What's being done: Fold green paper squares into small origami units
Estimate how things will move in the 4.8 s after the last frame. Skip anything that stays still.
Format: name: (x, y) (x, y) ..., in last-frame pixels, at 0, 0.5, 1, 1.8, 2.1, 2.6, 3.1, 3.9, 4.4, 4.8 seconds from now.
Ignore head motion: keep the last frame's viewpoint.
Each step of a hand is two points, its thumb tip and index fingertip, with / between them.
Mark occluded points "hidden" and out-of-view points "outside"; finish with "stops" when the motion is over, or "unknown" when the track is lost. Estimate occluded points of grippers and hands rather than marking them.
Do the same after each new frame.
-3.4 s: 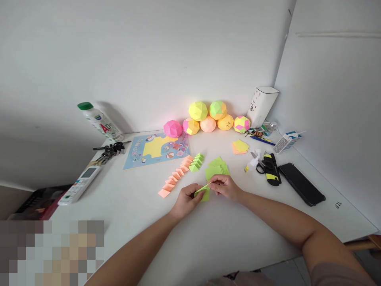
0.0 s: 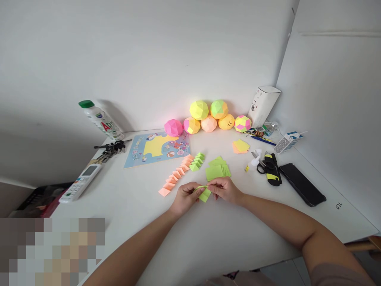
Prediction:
left hand: (204, 189)/(203, 194) (203, 188)/(206, 192) (202, 187)/(203, 192) (201, 186)/(199, 192) (199, 185)/(196, 190) (196, 183)/(194, 187) (205, 190)/(204, 193) (204, 188)/(202, 191) (202, 186)/(200, 190) (205, 191)/(203, 193)
right hand: (209, 188)/(206, 190) (209, 187)/(206, 190) (209, 188)/(207, 191) (209, 188)/(207, 191) (209, 187)/(208, 190) (210, 185)/(209, 189) (208, 191)/(209, 195) (208, 187)/(210, 188) (212, 181)/(213, 183) (208, 191)/(209, 192)

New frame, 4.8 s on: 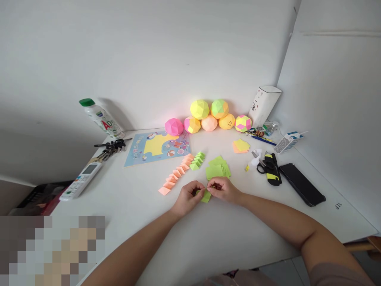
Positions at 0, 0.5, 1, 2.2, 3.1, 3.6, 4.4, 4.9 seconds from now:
green origami paper: (206, 195) (207, 199) (204, 194) (204, 189) (205, 184) (206, 189) stops
left hand: (205, 191)/(203, 192) (206, 194)/(205, 196) (204, 189)/(201, 191) (200, 183)/(207, 184) (201, 184)/(201, 176) (206, 189)/(202, 187) (203, 188)/(198, 191) (204, 188)/(197, 186)
right hand: (208, 190)/(209, 191) (210, 193)/(211, 194) (213, 185)/(215, 185) (210, 184)/(211, 183) (209, 184)/(211, 185) (209, 189)/(214, 190) (209, 188)/(212, 187) (208, 189)/(216, 190)

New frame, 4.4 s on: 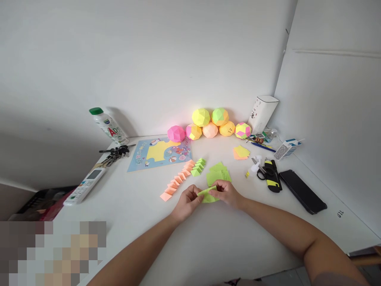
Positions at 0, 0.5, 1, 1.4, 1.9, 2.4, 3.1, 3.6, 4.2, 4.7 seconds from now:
left hand: (204, 194)/(198, 197) (205, 194)/(197, 192) (205, 197)/(208, 186) (205, 196)/(207, 185) (205, 197)/(208, 185) (206, 196)/(209, 186) (207, 198)/(212, 193) (206, 198)/(212, 196) (207, 200)/(212, 198) (207, 200)/(210, 202)

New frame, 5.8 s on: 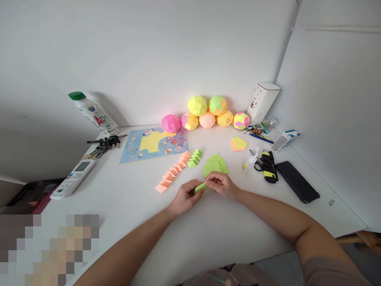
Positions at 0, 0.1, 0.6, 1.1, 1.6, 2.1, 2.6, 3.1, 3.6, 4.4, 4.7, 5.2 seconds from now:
left hand: (204, 190)/(207, 187) (203, 188)/(205, 183) (202, 186)/(203, 184) (202, 185)/(201, 186) (202, 185)/(200, 188) (202, 186)/(199, 190) (199, 183)/(198, 188) (201, 184)/(198, 191) (201, 185)/(200, 190) (201, 186)/(200, 189) (203, 187)/(201, 190) (200, 185)/(197, 188)

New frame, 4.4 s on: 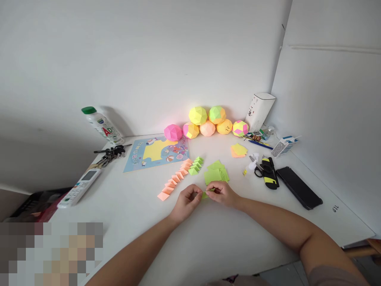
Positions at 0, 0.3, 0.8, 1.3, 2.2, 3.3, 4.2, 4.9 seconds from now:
left hand: (202, 193)/(201, 196) (204, 194)/(202, 197) (201, 192)/(198, 195) (200, 192)/(198, 195) (205, 194)/(203, 195) (205, 198)/(203, 198) (201, 195)/(206, 186) (202, 192)/(204, 187)
right hand: (207, 193)/(209, 196) (208, 195)/(208, 197) (212, 188)/(214, 189) (209, 190)/(210, 193) (206, 193)/(208, 192) (208, 193)/(214, 194) (207, 193)/(209, 194) (207, 191)/(210, 191)

